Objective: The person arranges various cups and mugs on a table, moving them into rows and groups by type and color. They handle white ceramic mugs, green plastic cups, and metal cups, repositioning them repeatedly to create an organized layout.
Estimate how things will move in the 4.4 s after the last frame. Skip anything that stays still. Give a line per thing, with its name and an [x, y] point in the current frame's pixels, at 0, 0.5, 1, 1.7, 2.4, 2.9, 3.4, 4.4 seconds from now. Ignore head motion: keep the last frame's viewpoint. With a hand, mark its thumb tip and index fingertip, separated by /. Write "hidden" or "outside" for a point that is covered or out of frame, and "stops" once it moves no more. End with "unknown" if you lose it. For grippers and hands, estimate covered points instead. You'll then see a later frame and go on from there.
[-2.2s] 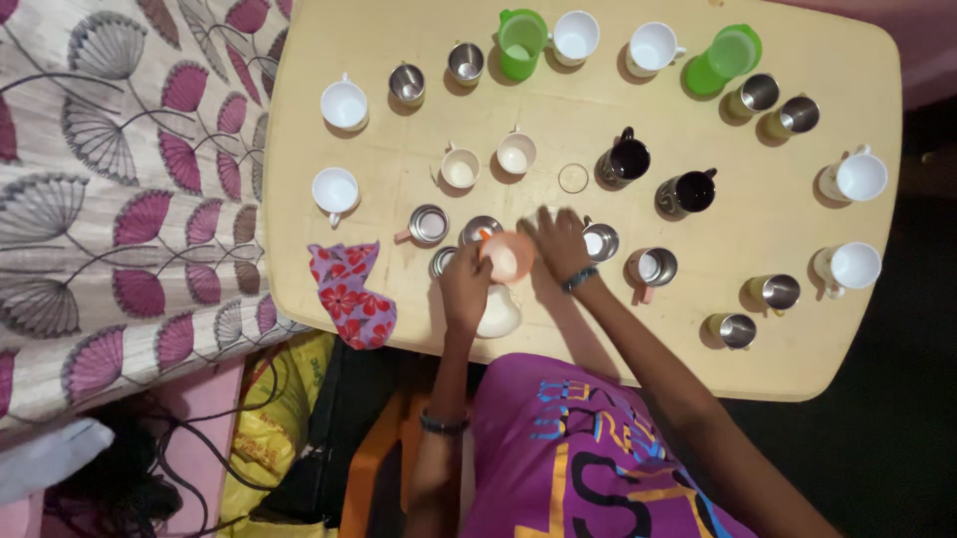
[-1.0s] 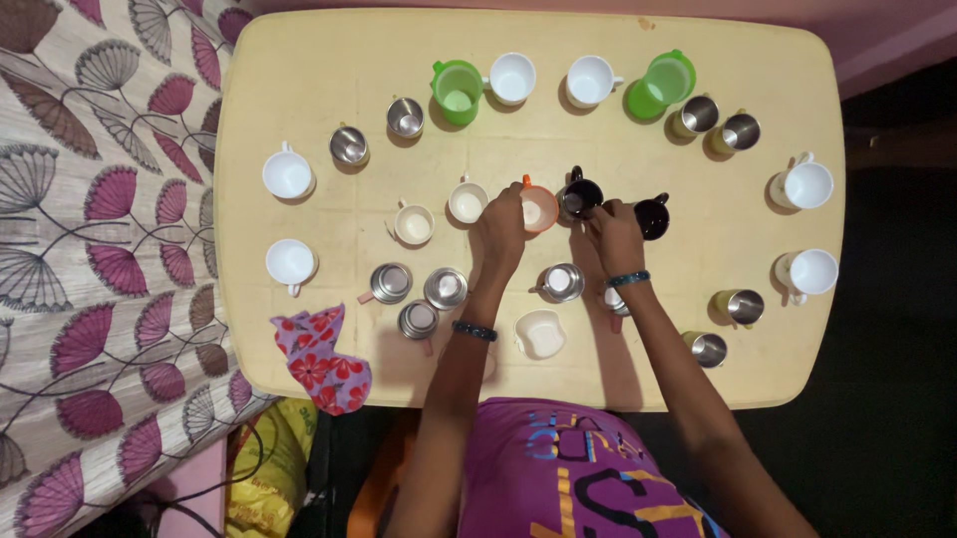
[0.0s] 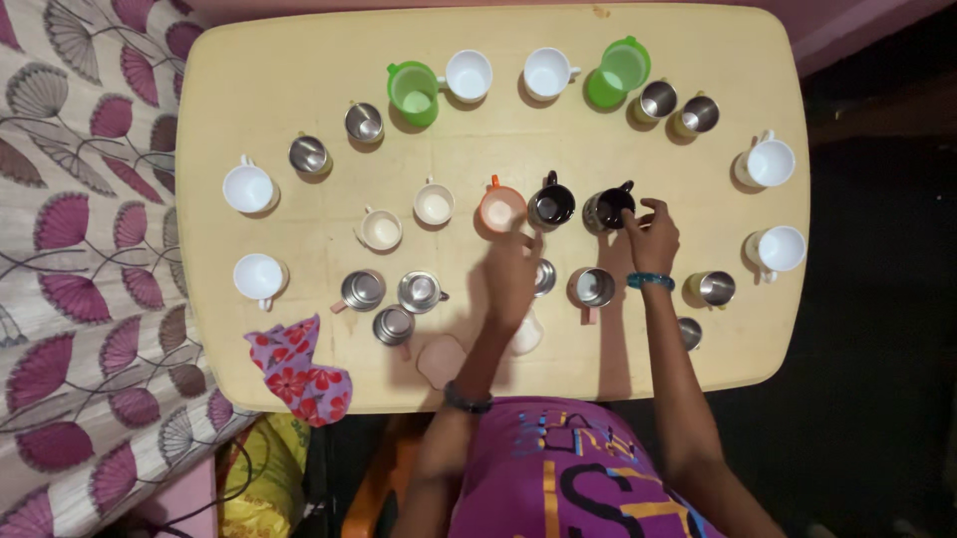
black mug: [552, 205] [564, 206] [572, 195] [582, 196] stops
black mug: [610, 209] [627, 214] [653, 233] stops
small cream cup: [380, 229] [380, 229] [380, 229] [380, 229] [398, 214] [366, 235] [355, 261] [355, 261]
small cream cup: [432, 203] [432, 203] [432, 203] [432, 203] [448, 187] [415, 200] [401, 226] [401, 226]
steel cup with pink handle: [363, 290] [363, 290] [363, 290] [363, 290] [363, 290] [363, 290] [363, 290] [334, 331]
steel cup with pink handle: [393, 324] [393, 324] [393, 324] [393, 324] [393, 324] [393, 324] [393, 324] [373, 347]
left hand: [540, 235]/[520, 215] [566, 221]/[533, 201] [564, 205]/[559, 185] [570, 205]/[552, 185] [380, 218]/[376, 212] [359, 242]/[354, 250] [347, 293]/[345, 295] [332, 365]/[333, 358]
right hand: [624, 210]/[645, 202] [642, 224]/[643, 213] [666, 245]/[670, 235] [668, 251]/[683, 241] [467, 181]/[462, 168] [424, 185]/[412, 179] [434, 272]/[433, 243] [378, 362]/[364, 356]

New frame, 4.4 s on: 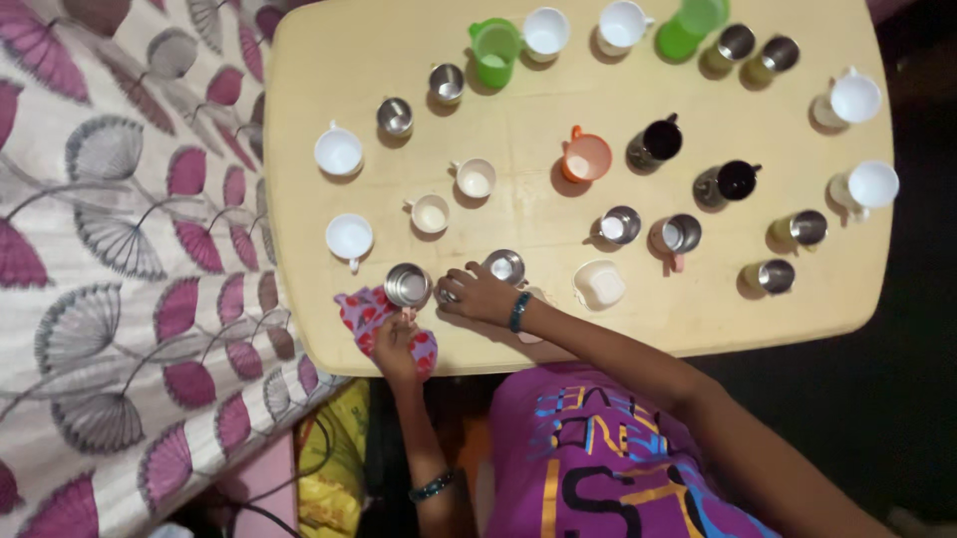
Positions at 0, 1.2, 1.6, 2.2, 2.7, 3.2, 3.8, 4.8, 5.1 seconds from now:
steel cup with pink handle: [407, 285] [550, 217] [552, 227] [545, 242] [535, 224] [533, 227] [526, 225] stops
steel cup with pink handle: [452, 293] [645, 194] [645, 172] [612, 226] [610, 219] [614, 223] stops
left hand: [403, 321]/[403, 315] [517, 220]/[518, 220] [521, 225]/[523, 226] [517, 234]/[516, 238] [511, 210]/[513, 215] [521, 229]/[496, 212] [515, 217]/[514, 206] [507, 214]/[511, 203] [505, 216]/[510, 204]
right hand: [456, 309]/[442, 303] [660, 188]/[665, 175] [660, 174]/[662, 151] [622, 217]/[621, 208] [616, 234]/[637, 220] [637, 224]/[629, 219] [622, 245]/[639, 225] [697, 239]/[694, 224] [626, 240]/[627, 230]

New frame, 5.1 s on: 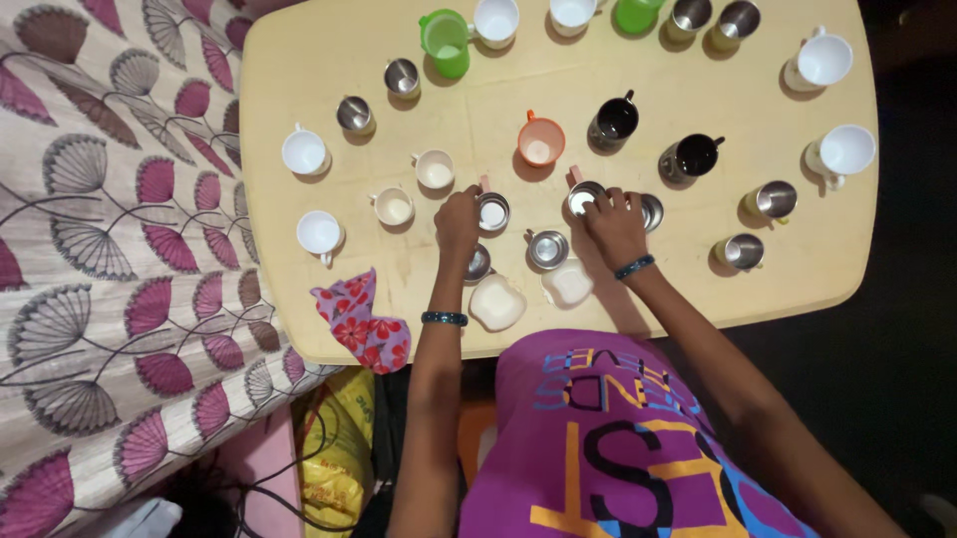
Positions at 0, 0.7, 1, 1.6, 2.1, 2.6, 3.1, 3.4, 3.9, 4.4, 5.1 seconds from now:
steel cup with pink handle: [648, 212] [648, 212] [646, 215] [566, 215] [550, 211] [540, 207] [533, 206] [535, 210] [545, 212] stops
plain steel cup: [547, 250] [547, 250] [547, 250] [557, 260] [548, 276] [549, 276] [549, 276] [549, 276] [549, 276] [553, 281] [572, 268]
cream apple-shaped bowl: [567, 284] [567, 284] [567, 284] [567, 284] [567, 284] [567, 284] [567, 284] [567, 284] [567, 284] [577, 303] [638, 264]
left hand: [473, 202]/[478, 190] [471, 211]/[470, 204] [472, 212]/[470, 203] [542, 263]/[540, 248] [535, 281]/[537, 257] [524, 262]/[518, 246] [526, 232]/[521, 232] [525, 231]/[514, 212] [537, 236]/[525, 217] [536, 287]/[541, 268] [544, 271]/[552, 265]
right hand: [590, 219]/[590, 209] [591, 215]/[586, 206] [661, 212]/[659, 189] [587, 231]/[585, 224] [543, 221]/[540, 202] [544, 213]/[542, 214] [547, 209]/[552, 224] [549, 213]/[559, 208] [557, 213]/[563, 229] [571, 329]/[590, 282] [628, 285]/[662, 241]

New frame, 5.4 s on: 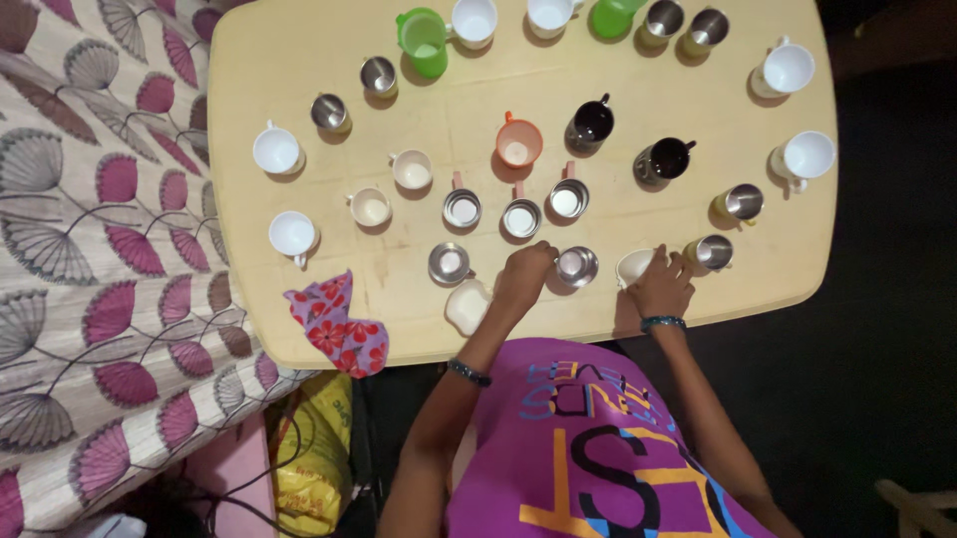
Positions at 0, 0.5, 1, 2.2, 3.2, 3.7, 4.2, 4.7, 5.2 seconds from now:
plain steel cup: [576, 267] [615, 196] [631, 197] [652, 223] [669, 213] [670, 202] stops
yellow steel-lined cup: [710, 253] [710, 253] [710, 253] [710, 253] [721, 251] [724, 253] [719, 252] [729, 252] [730, 248]
left hand: [542, 265]/[551, 261] [584, 186]/[593, 178] [624, 184]/[616, 176] [645, 203]/[657, 195] [658, 205]/[663, 196] [665, 214]/[661, 187] [711, 274]/[715, 263] [720, 273]/[730, 261] [741, 165]/[740, 143]
right hand: [631, 287]/[664, 246] [635, 197]/[636, 179] [639, 212]/[651, 196] [661, 241]/[662, 241] [751, 266]/[752, 257] [769, 221]/[776, 210] [776, 221]/[782, 215] [771, 233]/[791, 211] [779, 66]/[781, 54]

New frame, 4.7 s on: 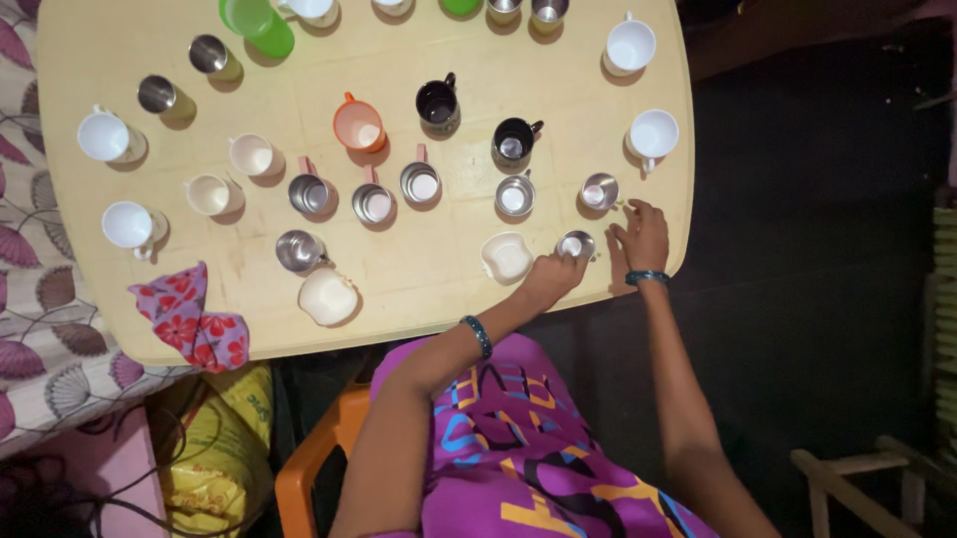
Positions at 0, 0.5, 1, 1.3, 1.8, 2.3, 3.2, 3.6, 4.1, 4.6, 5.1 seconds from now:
cream apple-shaped bowl: [327, 296] [327, 296] [327, 296] [327, 296] [327, 296] [327, 296] [351, 294] [390, 289] [411, 268] [399, 264] [382, 263]
cream apple-shaped bowl: [505, 256] [505, 256] [505, 256] [505, 256] [505, 256] [505, 256] [505, 256] [505, 256] [499, 251] [462, 244] [436, 240]
yellow steel-lined cup: [504, 7] [504, 7] outside outside [521, 8] outside stops
yellow steel-lined cup: [549, 10] [549, 10] [558, 1] [573, 15] stops
left hand: [567, 268]/[575, 256] [562, 158]/[559, 135] outside/[509, 15] [507, 0]/[513, 32] [516, 12]/[522, 35] [436, 82]/[450, 106] [319, 311]/[316, 328] [354, 312]/[358, 300] [376, 284]/[376, 274] [366, 280]/[364, 270] [353, 282]/[348, 271]
right hand: [613, 227]/[631, 204] [603, 55]/[605, 42] outside [587, 17]/[594, 5] [591, 3]/outside [503, 43]/[511, 29] [339, 289]/[348, 276] [387, 307]/[396, 310] [470, 263]/[483, 229] [462, 238]/[465, 213] [460, 237]/[460, 234]

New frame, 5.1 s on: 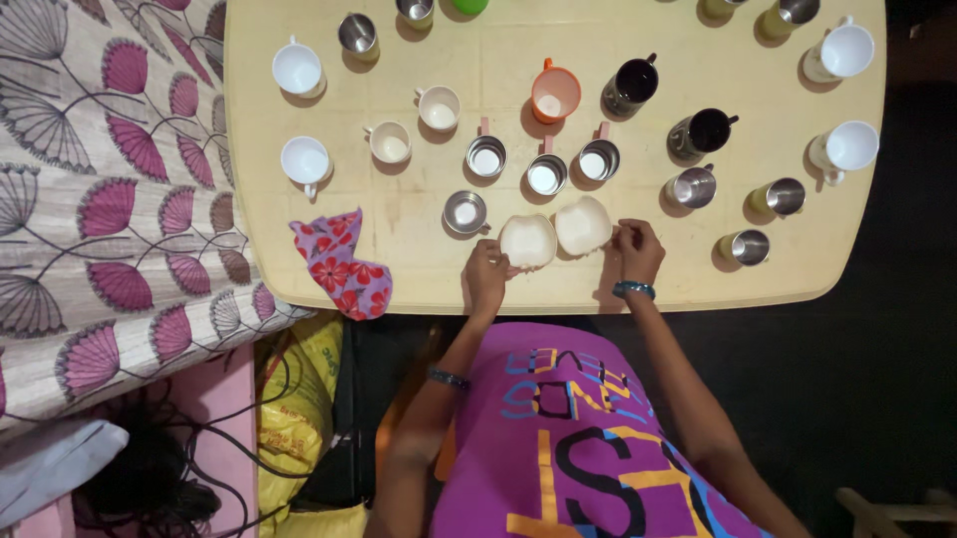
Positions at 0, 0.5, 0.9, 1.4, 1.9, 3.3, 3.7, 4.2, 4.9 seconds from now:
left hand: [506, 255]/[500, 243] [504, 258]/[497, 245] [504, 255]/[498, 242] [506, 256]/[500, 244] [456, 233]/[449, 236] [456, 232]/[447, 226] [468, 229]/[461, 214] [537, 193]/[538, 189] [540, 193]/[539, 187]
right hand: [624, 226]/[621, 223] [609, 238]/[616, 234] [607, 250]/[616, 244] [604, 246]/[614, 245] [628, 241]/[630, 242] [673, 252]/[672, 253] [653, 221]/[657, 213] [597, 186]/[602, 176] [608, 195]/[611, 183]

